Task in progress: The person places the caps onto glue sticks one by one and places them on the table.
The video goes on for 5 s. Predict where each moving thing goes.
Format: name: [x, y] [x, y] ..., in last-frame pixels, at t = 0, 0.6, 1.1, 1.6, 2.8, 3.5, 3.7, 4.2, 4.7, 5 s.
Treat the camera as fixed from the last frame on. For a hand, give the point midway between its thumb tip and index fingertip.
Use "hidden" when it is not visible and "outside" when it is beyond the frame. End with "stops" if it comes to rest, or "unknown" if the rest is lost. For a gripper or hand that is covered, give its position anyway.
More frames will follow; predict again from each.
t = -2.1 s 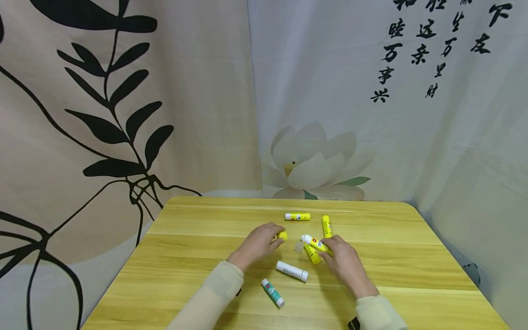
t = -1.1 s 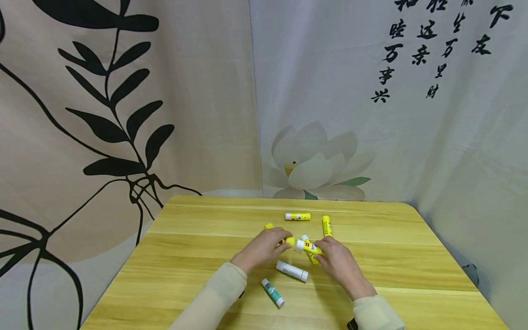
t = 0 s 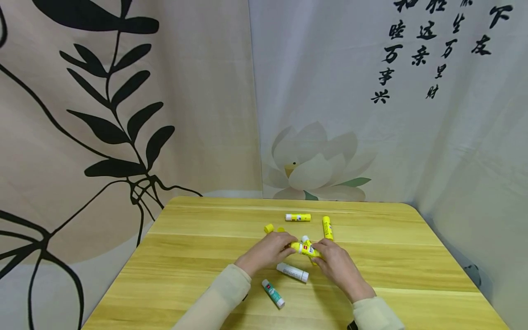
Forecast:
yellow glue stick: [309, 250] [308, 251] [306, 255] [305, 254] [311, 252] [326, 242] [334, 238] [345, 231] [341, 228] [339, 229]
yellow glue stick cap: [295, 246] [296, 246] [295, 249] [294, 249] [301, 244] [318, 233] [326, 228] [341, 221] stops
left hand: [294, 248] [295, 249] [295, 251] [293, 251] [278, 243] [261, 240] [257, 241] [251, 243] [247, 245] [247, 246]
right hand: [309, 254] [307, 254] [305, 257] [303, 258] [311, 260] [327, 247] [333, 243] [342, 239] stops

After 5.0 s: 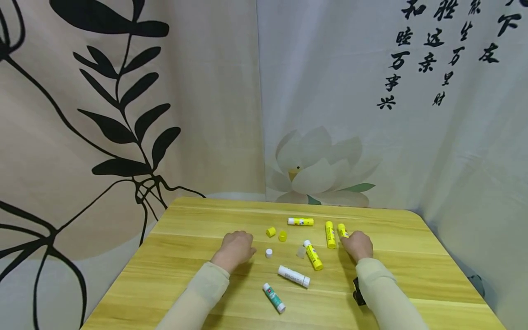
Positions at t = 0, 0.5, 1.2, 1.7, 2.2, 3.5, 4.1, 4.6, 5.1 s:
right hand: [343, 243] [340, 241] [345, 240] [342, 234] [329, 219] [301, 221] [299, 226] stops

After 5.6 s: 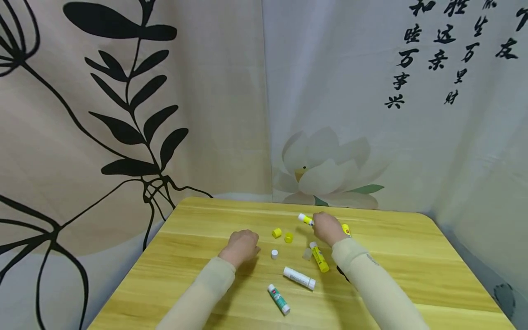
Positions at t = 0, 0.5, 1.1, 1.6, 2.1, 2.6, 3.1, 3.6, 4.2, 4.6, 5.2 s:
yellow glue stick: [309, 220] [319, 219] [324, 224] [320, 235] [321, 240] [321, 242] [324, 245] stops
left hand: [253, 249] [253, 244] [260, 240] [263, 238] [265, 236] [269, 235] [275, 233] [277, 230] [274, 234] [271, 234] [262, 234]
right hand: [311, 227] [321, 226] [326, 231] [322, 241] [322, 246] [323, 249] [327, 252] stops

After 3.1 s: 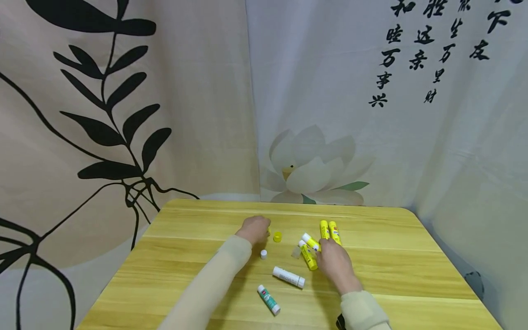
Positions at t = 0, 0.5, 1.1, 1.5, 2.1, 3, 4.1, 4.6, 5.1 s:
yellow glue stick cap: [268, 233] hidden hidden hidden hidden hidden [253, 233] [258, 233] [267, 233]
left hand: [264, 232] [266, 230] [263, 233] [260, 234] [251, 234] [250, 232] [249, 234] [257, 234] [267, 234]

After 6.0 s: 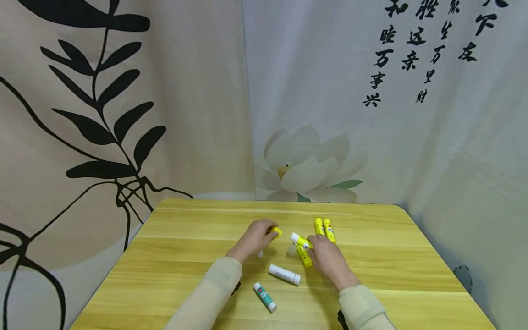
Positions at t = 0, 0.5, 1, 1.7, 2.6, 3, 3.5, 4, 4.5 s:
yellow glue stick cap: [276, 231] [282, 230] [284, 230] [286, 233] [284, 233] [284, 233] [283, 233] [289, 232] [294, 229]
left hand: [276, 230] [280, 228] [281, 229] [283, 232] [283, 233] [282, 232] [281, 233] [274, 234] [262, 235]
right hand: [304, 245] [302, 243] [300, 243] [298, 243] [292, 245] [293, 244] [293, 244] [298, 243] [303, 241]

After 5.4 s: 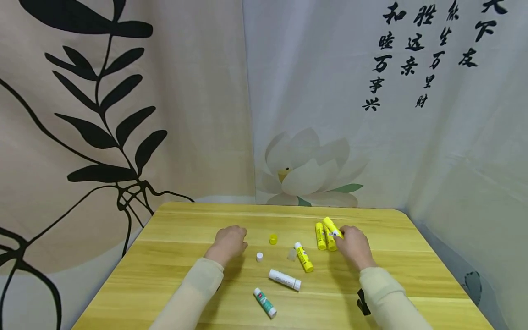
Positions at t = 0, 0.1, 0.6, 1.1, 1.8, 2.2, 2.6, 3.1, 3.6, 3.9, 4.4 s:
yellow glue stick: [335, 231] [339, 231] [345, 230] [346, 236] [338, 235] stops
yellow glue stick cap: [328, 221] [331, 220] [341, 222] [342, 228] [336, 227] stops
right hand: [335, 234] [338, 235] [344, 238] [345, 244] [341, 242] [342, 241] [341, 241] [343, 238] [345, 237] [343, 235] [337, 234]

